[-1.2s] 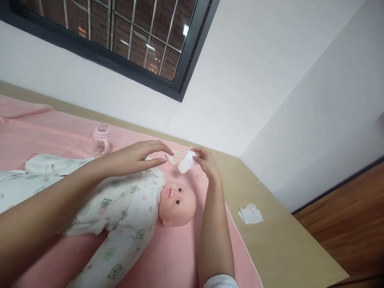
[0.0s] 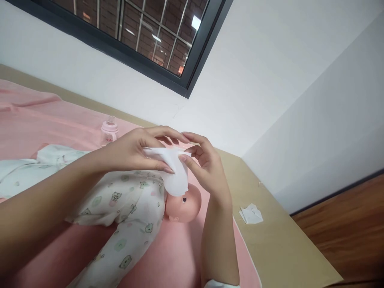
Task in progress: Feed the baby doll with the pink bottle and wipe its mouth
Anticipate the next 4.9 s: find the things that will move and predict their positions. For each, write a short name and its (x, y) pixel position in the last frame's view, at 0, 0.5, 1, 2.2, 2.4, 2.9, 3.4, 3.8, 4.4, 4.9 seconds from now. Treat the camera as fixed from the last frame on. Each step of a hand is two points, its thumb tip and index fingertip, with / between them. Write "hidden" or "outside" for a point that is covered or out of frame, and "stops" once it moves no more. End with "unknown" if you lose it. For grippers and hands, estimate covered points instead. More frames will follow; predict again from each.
white tissue: (173, 168) (165, 188) (168, 193) (167, 188) (168, 186) (169, 182) (171, 179) (172, 185) (174, 184) (174, 182)
left hand: (174, 169)/(175, 164) (174, 184)/(164, 183) (169, 187)/(162, 185) (168, 181)/(161, 180) (168, 179)/(161, 180) (167, 178)/(172, 185) (165, 175)/(176, 182) (164, 180)/(177, 190) (166, 177)/(175, 188) (167, 175)/(174, 185)
right hand: (181, 154)/(180, 133) (184, 153)/(184, 142) (180, 169)/(180, 164) (182, 168)/(180, 166) (182, 168)/(181, 166) stops

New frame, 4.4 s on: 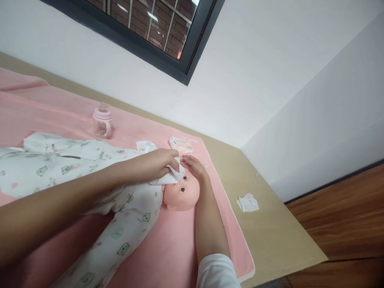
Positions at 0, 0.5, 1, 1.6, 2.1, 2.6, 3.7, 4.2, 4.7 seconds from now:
left hand: (163, 167)/(174, 178) (165, 165)/(173, 175) (161, 162)/(171, 170) (160, 164)/(172, 174) (161, 171)/(168, 180) (162, 172)/(165, 178) (159, 165)/(159, 168) (161, 163)/(170, 171) unknown

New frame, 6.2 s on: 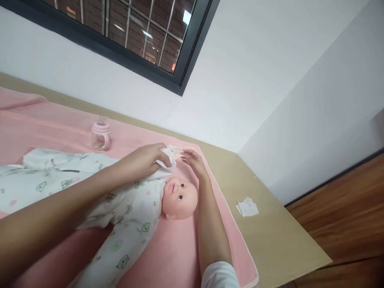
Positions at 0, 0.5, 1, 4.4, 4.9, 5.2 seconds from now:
white tissue: hidden (162, 152) (168, 147) (177, 150) (177, 150) hidden
pink baby bottle: (101, 134) (101, 134) hidden (104, 123) (145, 140) (157, 160)
clear bottle cap: hidden hidden (193, 172) (200, 174) (200, 153) (184, 145)
right hand: (183, 155)/(183, 152) (164, 156)/(166, 147) (179, 144)/(182, 147) (199, 170)/(207, 166) (197, 150)/(204, 146) (177, 149)/(189, 133)

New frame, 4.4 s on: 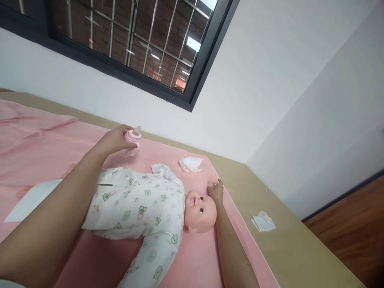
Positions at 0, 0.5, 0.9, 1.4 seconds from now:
pink baby bottle: (132, 142) (173, 158) (185, 177) (181, 174)
clear bottle cap: (212, 186) (214, 167) (207, 163) (198, 160)
left hand: (135, 143)/(133, 131) (174, 163)/(175, 129) (183, 184)/(192, 144) (182, 178)/(197, 142)
right hand: (211, 183)/(218, 178) (213, 164)/(217, 160) (204, 167)/(209, 151) (204, 172)/(205, 146)

